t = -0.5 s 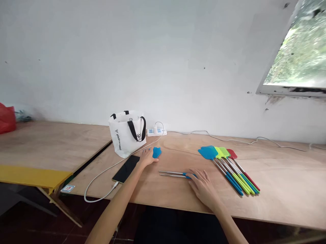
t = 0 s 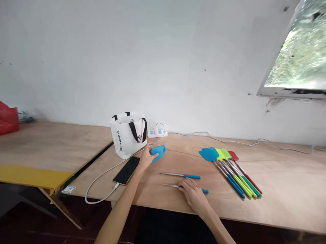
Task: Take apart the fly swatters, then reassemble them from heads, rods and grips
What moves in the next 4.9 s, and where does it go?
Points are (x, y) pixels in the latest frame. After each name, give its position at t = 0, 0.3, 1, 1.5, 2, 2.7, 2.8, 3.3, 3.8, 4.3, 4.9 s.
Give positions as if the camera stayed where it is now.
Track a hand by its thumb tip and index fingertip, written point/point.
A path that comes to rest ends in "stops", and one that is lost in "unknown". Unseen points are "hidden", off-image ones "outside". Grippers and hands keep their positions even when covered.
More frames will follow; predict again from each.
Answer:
blue fly swatter head: (158, 152) (160, 159) (170, 164) (174, 168) (154, 173) (149, 178) stops
blue fly swatter head: hidden (151, 155) (151, 155) (151, 155) (151, 155) (151, 155) (154, 155) (165, 157) (167, 160) (171, 165) (173, 169)
metal rod with blue grip: (184, 188) (200, 179) (203, 182) (212, 186) (189, 183) (182, 182) stops
metal rod with blue grip: (180, 176) (180, 176) (180, 176) (180, 176) (180, 176) (185, 173) (188, 170) (205, 174) (202, 177) (206, 179) (208, 189)
left hand: (159, 154)/(155, 145) (160, 156)/(160, 157) (167, 159)/(166, 162) (174, 165)/(173, 164) (159, 171)/(156, 167) (158, 159)/(154, 146) (157, 159)/(153, 145) (161, 155)/(161, 157) (164, 156)/(163, 158) (170, 162)/(169, 164) (173, 167)/(168, 171)
right hand: (182, 186)/(178, 187) (192, 178)/(187, 171) (193, 177)/(188, 171) (194, 179)/(190, 178) (186, 182)/(181, 178) (184, 171)/(182, 174) (188, 171)/(184, 173) (200, 172)/(194, 168) (197, 175)/(190, 170) (194, 178)/(188, 171) (189, 180)/(185, 179)

